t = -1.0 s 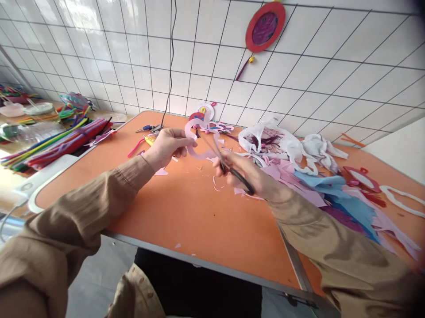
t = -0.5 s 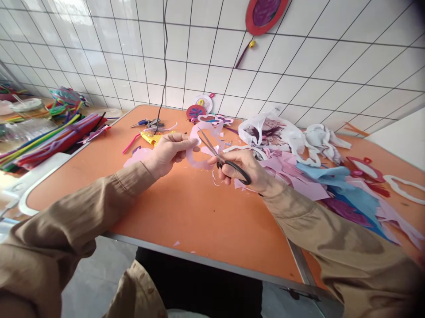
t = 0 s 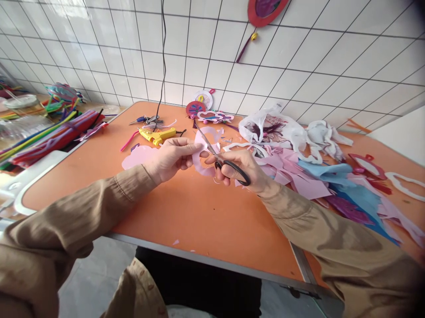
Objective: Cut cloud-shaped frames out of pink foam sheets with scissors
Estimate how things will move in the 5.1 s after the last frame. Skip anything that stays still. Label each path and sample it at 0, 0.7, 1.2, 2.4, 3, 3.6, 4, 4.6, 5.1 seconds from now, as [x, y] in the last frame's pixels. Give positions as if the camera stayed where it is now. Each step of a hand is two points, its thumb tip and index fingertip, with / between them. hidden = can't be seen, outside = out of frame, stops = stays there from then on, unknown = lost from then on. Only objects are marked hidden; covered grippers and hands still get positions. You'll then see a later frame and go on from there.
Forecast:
left hand: [207, 145]/[200, 152] [207, 148]/[198, 157] [208, 148]/[199, 157] [210, 146]/[198, 155] [210, 149]/[192, 155] [204, 149]/[190, 158] stops
right hand: [217, 168]/[205, 166] [218, 170]/[210, 168] [217, 171]/[208, 169] [217, 172]/[206, 168] [212, 175]/[205, 169] [216, 173]/[205, 170] [212, 176]/[204, 170] [210, 175]/[204, 171] [210, 176]/[208, 174]

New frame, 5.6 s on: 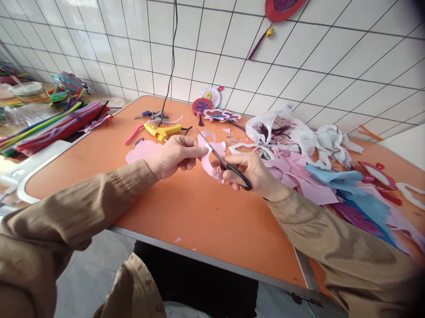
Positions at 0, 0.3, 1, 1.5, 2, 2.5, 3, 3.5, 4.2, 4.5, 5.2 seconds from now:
left hand: [221, 154]/[194, 160] [216, 155]/[195, 159] [218, 156]/[197, 159] [213, 157]/[199, 161] [214, 154]/[197, 158] [212, 151]/[197, 158] [213, 150]/[198, 158] [213, 154]/[201, 161] stops
right hand: [216, 177]/[212, 172] [215, 176]/[210, 172] [216, 176]/[210, 171] [225, 176]/[212, 173] [226, 177]/[213, 175] [225, 177]/[211, 174] [223, 176]/[211, 173] [224, 176]/[213, 173] [224, 175]/[212, 172] [224, 176]/[212, 171] [220, 176]/[211, 172]

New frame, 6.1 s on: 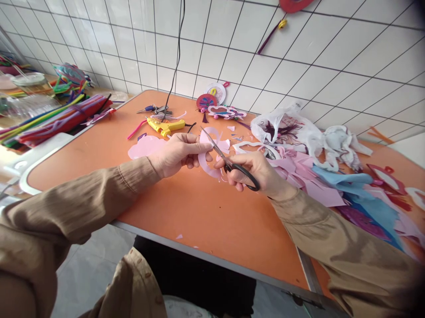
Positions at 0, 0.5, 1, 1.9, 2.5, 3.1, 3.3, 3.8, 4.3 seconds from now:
left hand: [216, 148]/[208, 156] [213, 147]/[207, 157] [210, 147]/[205, 158] [211, 146]/[206, 157] [213, 149]/[203, 158] [211, 150]/[203, 162] stops

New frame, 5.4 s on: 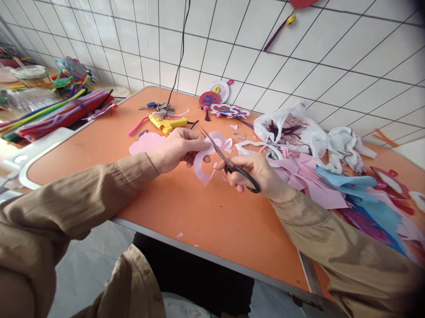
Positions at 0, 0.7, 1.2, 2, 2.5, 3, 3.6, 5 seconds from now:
black-handled scissors: [229, 163] [228, 163] [227, 164] [227, 164] [227, 164] [227, 164] [228, 163] [235, 154]
pink cloud-shaped foam frame: [208, 156] [213, 157] [214, 157] [213, 156] [212, 155] [214, 155] [215, 156] [214, 138]
left hand: [213, 146]/[206, 155] [213, 149]/[200, 159] [214, 153]/[203, 161] [213, 153]/[205, 159] [212, 152]/[205, 157] [214, 149]/[203, 158] [217, 151]/[204, 159] [207, 140]/[200, 141]
right hand: [220, 176]/[215, 171] [222, 175]/[214, 172] [218, 177]/[214, 172] [221, 177]/[214, 173] [217, 179]/[214, 173] [218, 179]/[215, 173] [226, 177]/[216, 173] [234, 166]/[219, 161]

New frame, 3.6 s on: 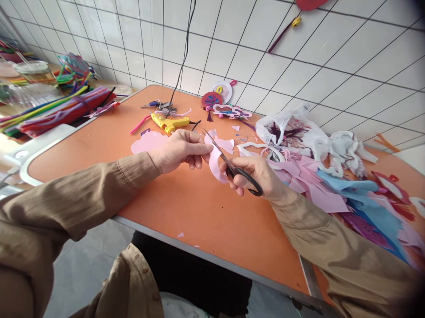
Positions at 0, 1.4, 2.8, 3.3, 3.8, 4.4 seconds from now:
black-handled scissors: [230, 164] [238, 155] [249, 135] [244, 140] [235, 142] [236, 144]
pink cloud-shaped foam frame: [218, 156] [217, 139] [201, 153] [195, 156] [205, 168] [210, 173]
left hand: [220, 151]/[206, 159] [210, 140]/[203, 141] [207, 125]/[200, 153] [200, 115]/[205, 157] [203, 120]/[213, 160] [216, 156]/[207, 160]
right hand: [229, 178]/[218, 174] [237, 167]/[221, 162] [221, 155]/[232, 135] [224, 153]/[233, 139] [216, 156]/[223, 143] [219, 156]/[226, 144]

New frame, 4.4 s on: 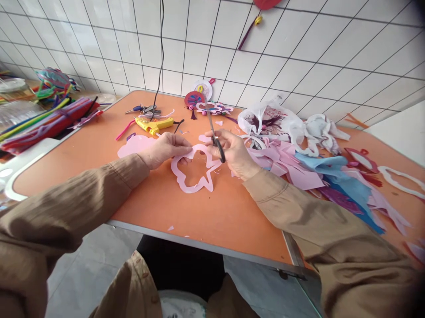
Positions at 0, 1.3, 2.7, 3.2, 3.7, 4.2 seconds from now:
pink cloud-shaped foam frame: [195, 168] [191, 162] [193, 158] [195, 154] [196, 157] [187, 161]
left hand: [198, 152]/[191, 157] [187, 146]/[174, 148] [184, 135]/[190, 143] [184, 134]/[186, 143] [184, 129]/[188, 146] [190, 141]/[186, 150]

